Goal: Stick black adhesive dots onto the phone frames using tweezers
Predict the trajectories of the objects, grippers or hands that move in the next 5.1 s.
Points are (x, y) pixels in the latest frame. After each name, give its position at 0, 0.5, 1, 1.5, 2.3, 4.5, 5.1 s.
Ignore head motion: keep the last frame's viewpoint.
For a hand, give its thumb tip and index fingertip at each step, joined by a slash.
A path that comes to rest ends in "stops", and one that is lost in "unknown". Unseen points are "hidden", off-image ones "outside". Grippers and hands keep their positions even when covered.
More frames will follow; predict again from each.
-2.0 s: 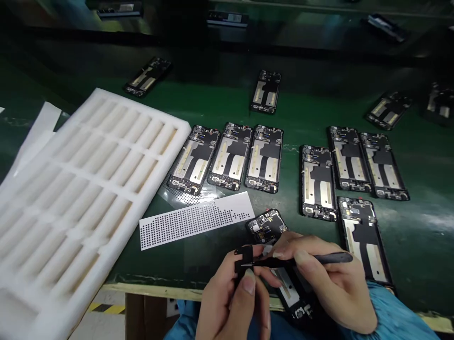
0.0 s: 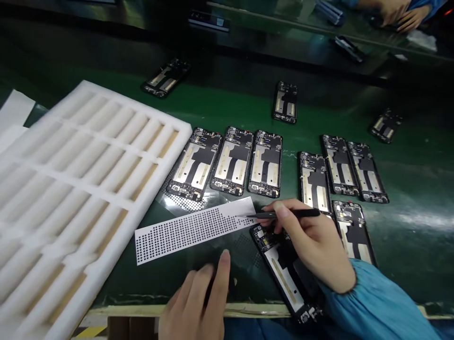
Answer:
black tweezers: (279, 214) (275, 215) (277, 215) (276, 218) (279, 216) (302, 237) (329, 273)
small black plastic phone component: hidden hidden hidden hidden hidden (205, 296) (270, 299)
left hand: (209, 279)/(227, 252) (212, 253)/(233, 226) (214, 255)/(236, 228) (216, 255)/(236, 228) (207, 256)/(233, 228) (193, 293)/(204, 250) unknown
right hand: (277, 204)/(269, 218) (269, 208)/(260, 216) (270, 209)/(262, 220) (267, 216)/(258, 220) (272, 209)/(258, 215) (294, 229)/(279, 234) (322, 275)/(302, 260)

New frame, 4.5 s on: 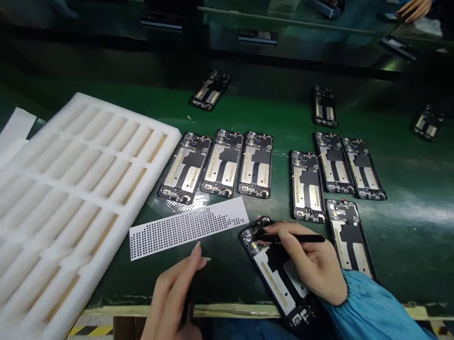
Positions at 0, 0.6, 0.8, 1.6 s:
black tweezers: (289, 238) (310, 274) (449, 310) hidden
small black plastic phone component: (190, 297) (256, 301) (275, 302) (308, 303)
right hand: (282, 230)/(267, 235) (305, 277)/(283, 262) (421, 279)/(389, 251) (354, 337)/(319, 291)

